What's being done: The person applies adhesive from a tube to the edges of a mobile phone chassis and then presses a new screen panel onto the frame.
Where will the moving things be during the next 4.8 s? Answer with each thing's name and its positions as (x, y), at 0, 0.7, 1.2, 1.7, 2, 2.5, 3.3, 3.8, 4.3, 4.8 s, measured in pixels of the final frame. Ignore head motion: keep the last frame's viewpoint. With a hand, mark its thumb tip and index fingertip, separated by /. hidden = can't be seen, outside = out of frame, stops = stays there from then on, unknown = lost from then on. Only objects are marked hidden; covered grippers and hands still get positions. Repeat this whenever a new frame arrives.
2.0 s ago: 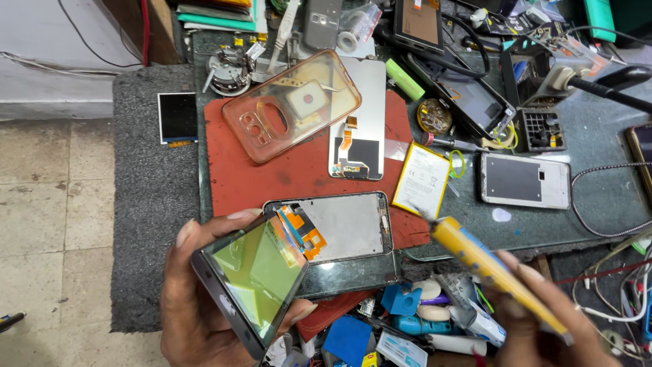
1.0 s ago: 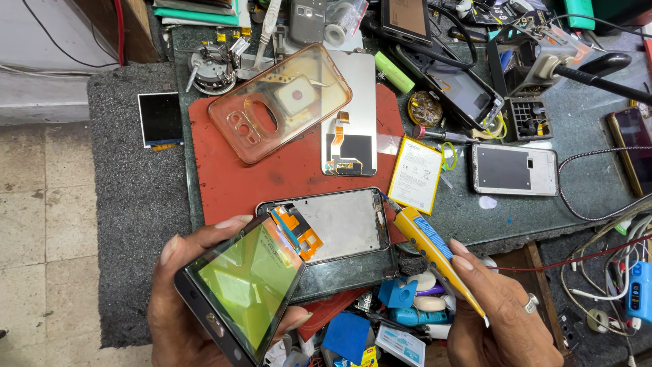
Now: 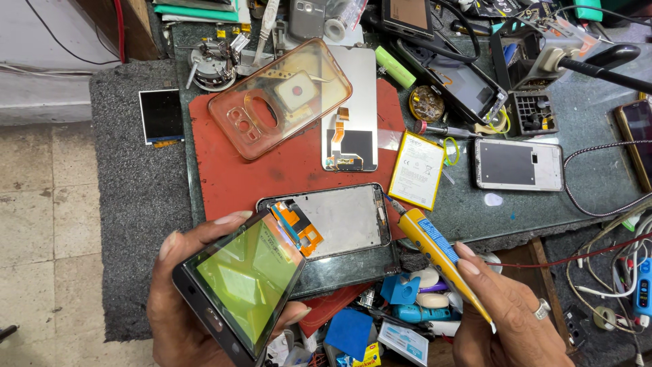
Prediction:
yellow adhesive tube: (441, 259) (443, 263) (444, 268) (449, 276) (450, 279) (451, 287) (453, 297) (455, 306) (457, 311) (510, 294)
left hand: (305, 301)/(182, 229) (303, 300)/(175, 236) (303, 299)/(173, 235) (304, 298)/(174, 234) (300, 299)/(177, 230) (299, 299)/(177, 233) (300, 298)/(177, 231) (300, 300)/(175, 231) stops
right hand: (476, 299)/(470, 257) (479, 298)/(470, 259) (478, 303)/(472, 264) (485, 311)/(482, 274) (487, 315)/(483, 279) (486, 318)/(483, 285) (476, 335)/(484, 297) (482, 357)/(487, 308) (477, 364)/(484, 310) (543, 297)/(533, 268)

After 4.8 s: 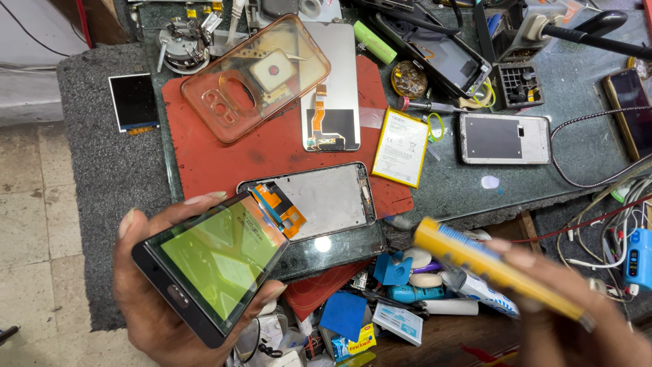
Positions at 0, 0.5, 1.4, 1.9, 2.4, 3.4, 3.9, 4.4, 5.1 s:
yellow adhesive tube: (494, 270) (469, 145) (421, 147) (422, 146) (424, 145) (417, 147) (416, 145) (418, 143) (591, 189)
left hand: (281, 278)/(132, 217) (273, 281)/(126, 220) (118, 235)/(204, 209) (118, 231)/(211, 210) (119, 227)/(214, 208) (121, 231)/(209, 210) (125, 233)/(203, 207) (277, 282)/(132, 214) (276, 278)/(126, 220)
right hand: (526, 271)/(516, 244) (501, 121)/(500, 92) (443, 118)/(442, 104) (440, 117)/(442, 98) (443, 115)/(442, 93) (435, 117)/(437, 88) (435, 113)/(437, 84) (434, 111)/(436, 81) (606, 176)/(586, 147)

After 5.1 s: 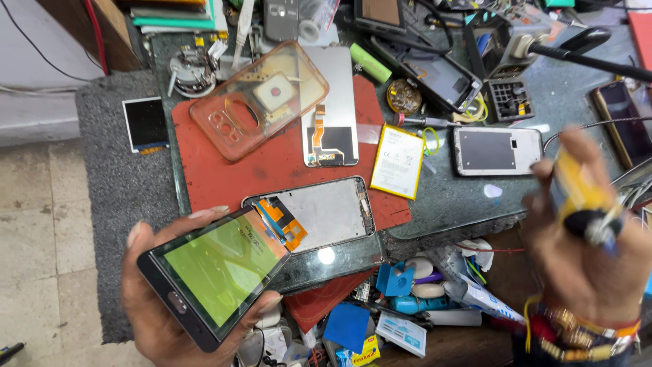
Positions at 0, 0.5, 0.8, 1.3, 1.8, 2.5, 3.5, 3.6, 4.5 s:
yellow adhesive tube: (581, 196) (464, 293) (506, 282) (532, 280) (611, 248) (578, 296) stops
phone screen panel with green film: (218, 271) (224, 261) (215, 254) (202, 243) (191, 245) (202, 258) (196, 264) stops
left hand: (279, 287)/(137, 232) (278, 282)/(144, 221) (266, 270)/(136, 226) (245, 260)/(149, 218) (238, 259)/(133, 217) (253, 284)/(81, 228) (262, 286)/(111, 236) (262, 288)/(111, 238) (267, 290)/(114, 248)
right hand: (596, 183)/(575, 155) (483, 337)/(476, 271) (489, 281)/(509, 262) (511, 276)/(531, 252) (604, 238)/(637, 241) (319, 291)/(328, 241) (334, 276)/(301, 201) (335, 277)/(303, 201) (323, 272)/(302, 200)

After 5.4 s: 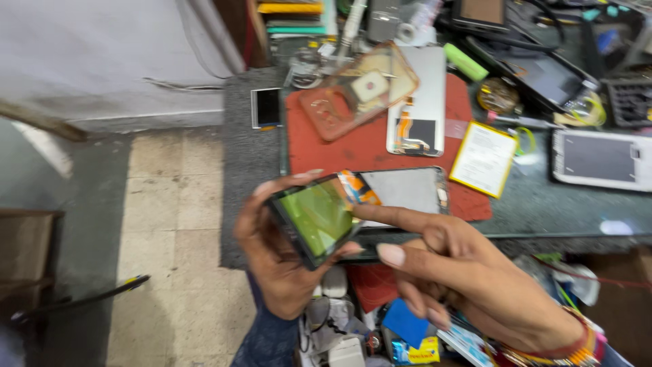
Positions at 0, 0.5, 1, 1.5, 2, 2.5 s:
left hand: (362, 251)/(270, 194) (339, 248)/(269, 188) (345, 244)/(284, 189) (351, 244)/(272, 184) (361, 243)/(267, 183) (359, 243)/(270, 187)
right hand: (391, 249)/(365, 214) (410, 226)/(387, 194) (422, 225)/(407, 196) (391, 264)/(369, 215) (390, 259)/(364, 213) (362, 210)/(350, 213)

